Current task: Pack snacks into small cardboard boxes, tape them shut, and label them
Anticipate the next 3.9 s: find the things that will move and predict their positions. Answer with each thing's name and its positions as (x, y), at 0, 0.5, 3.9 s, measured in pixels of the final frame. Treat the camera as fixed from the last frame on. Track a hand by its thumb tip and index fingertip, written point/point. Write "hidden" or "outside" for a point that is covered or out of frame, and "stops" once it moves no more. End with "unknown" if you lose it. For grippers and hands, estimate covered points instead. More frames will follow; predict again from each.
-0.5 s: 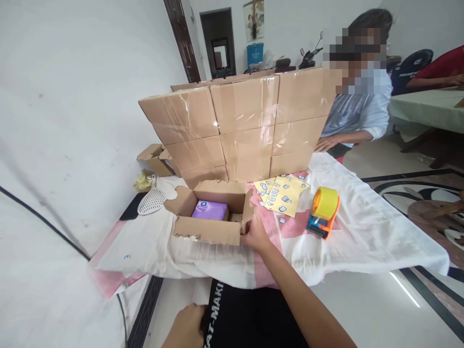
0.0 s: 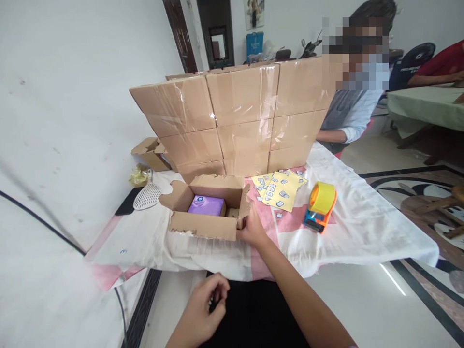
left hand: (220, 300)/(223, 301) (255, 277)/(250, 284) (234, 260)/(251, 257)

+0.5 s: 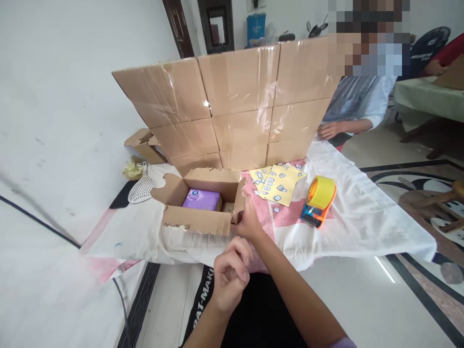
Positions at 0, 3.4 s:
left hand: (248, 274)/(242, 281) (222, 260)/(242, 256)

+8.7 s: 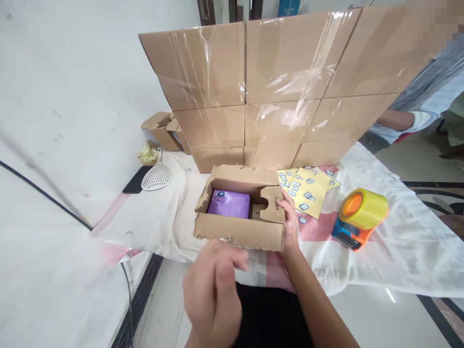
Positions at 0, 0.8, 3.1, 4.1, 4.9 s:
small cardboard box: (242, 210) (239, 211) (239, 200) (238, 205) (238, 205)
orange and blue tape dispenser with yellow tape roll: (360, 217) (360, 217) (360, 222) (342, 232) (347, 232)
left hand: (236, 262)/(258, 264) (185, 216)/(188, 206) (263, 215)/(256, 194) (334, 251)/(322, 257) (325, 263)/(312, 260)
right hand: (289, 221)/(275, 202) (289, 220)/(275, 202) (365, 222)/(354, 219) (351, 235)/(331, 239) (359, 234)/(338, 240)

